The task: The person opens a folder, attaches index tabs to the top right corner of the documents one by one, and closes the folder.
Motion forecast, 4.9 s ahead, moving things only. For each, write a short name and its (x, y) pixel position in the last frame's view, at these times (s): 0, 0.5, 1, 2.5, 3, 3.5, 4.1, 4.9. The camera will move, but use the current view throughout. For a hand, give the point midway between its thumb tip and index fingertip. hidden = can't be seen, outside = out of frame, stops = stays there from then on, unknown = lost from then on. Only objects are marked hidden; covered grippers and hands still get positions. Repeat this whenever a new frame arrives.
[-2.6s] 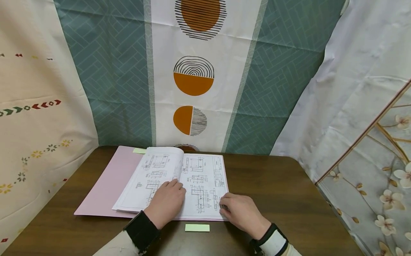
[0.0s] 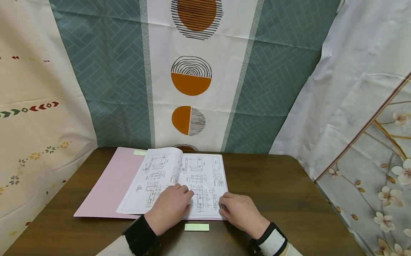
pad of green index tabs: (196, 227) (196, 227) (196, 227) (199, 229) (200, 227) (200, 227) (203, 192) (202, 192)
left hand: (188, 201) (192, 228) (191, 232) (190, 230) (191, 230) (191, 230) (196, 196) (197, 196)
right hand: (219, 210) (218, 210) (219, 210) (219, 210) (218, 210) (218, 210) (217, 200) (203, 196)

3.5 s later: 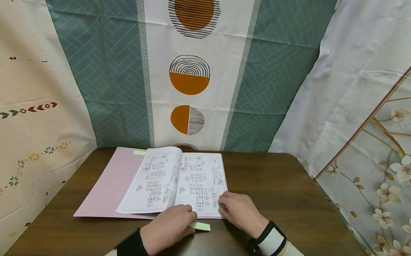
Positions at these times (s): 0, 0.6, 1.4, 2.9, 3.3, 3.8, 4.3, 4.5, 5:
pad of green index tabs: (200, 226) (203, 191) (202, 191) (204, 196) (205, 197) (205, 198) (204, 199) (204, 200) (206, 203)
left hand: (191, 229) (195, 195) (196, 195) (197, 198) (197, 199) (198, 200) (198, 202) (198, 203) (199, 205)
right hand: (218, 208) (216, 199) (203, 195) (207, 191) (207, 192) (206, 195) stops

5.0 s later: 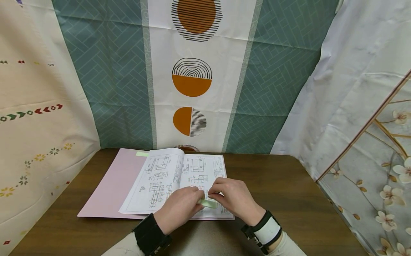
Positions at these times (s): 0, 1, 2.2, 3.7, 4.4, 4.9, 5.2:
pad of green index tabs: (208, 204) (206, 208) (203, 228) stops
single green index tab: (207, 199) (206, 197) (212, 192) (217, 187) (225, 173) (223, 163) (222, 159)
left hand: (201, 206) (198, 210) (193, 230) (192, 207) stops
right hand: (207, 198) (209, 195) (213, 192) (220, 190) (227, 173) (224, 163) (224, 160)

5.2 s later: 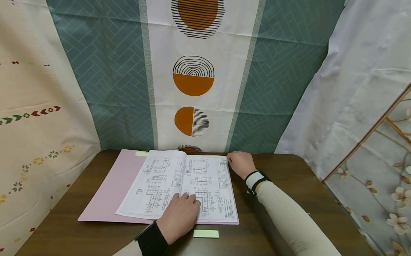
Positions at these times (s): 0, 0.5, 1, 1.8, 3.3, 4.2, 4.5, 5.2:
left hand: (194, 210) (194, 210) (195, 209) (194, 209) (221, 174) (222, 167) stops

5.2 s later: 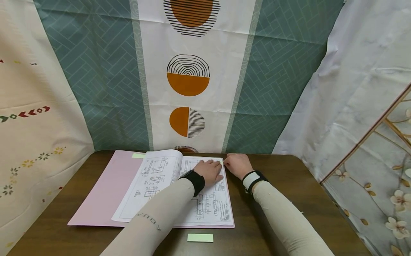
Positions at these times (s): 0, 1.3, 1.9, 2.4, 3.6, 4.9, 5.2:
single green index tab: (223, 162) (226, 163) (226, 163) (226, 163) (226, 163) (227, 163) (217, 156)
technical drawing page: (208, 193) (208, 193) (208, 193) (208, 193) (201, 195) (199, 191) (195, 188)
left hand: (220, 172) (210, 187) (206, 213) (205, 220) (203, 218) (197, 208) (189, 206)
right hand: (224, 165) (223, 175) (223, 196) (226, 212) (228, 210) (228, 221) (227, 219)

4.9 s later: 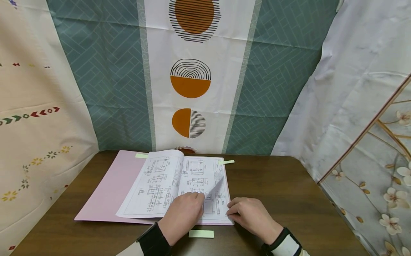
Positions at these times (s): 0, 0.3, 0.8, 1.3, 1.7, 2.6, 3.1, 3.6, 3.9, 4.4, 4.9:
single green index tab: (227, 162) (217, 155) (201, 135) (180, 130) (177, 127) hidden hidden hidden hidden hidden hidden
technical drawing page: (201, 181) (198, 179) (190, 176) (175, 175) (170, 176) (159, 182) (157, 183) stops
left hand: (198, 204) (191, 202) (173, 198) (156, 192) (151, 182) (152, 205) (179, 200) (178, 203) (178, 202) (183, 202) (197, 228)

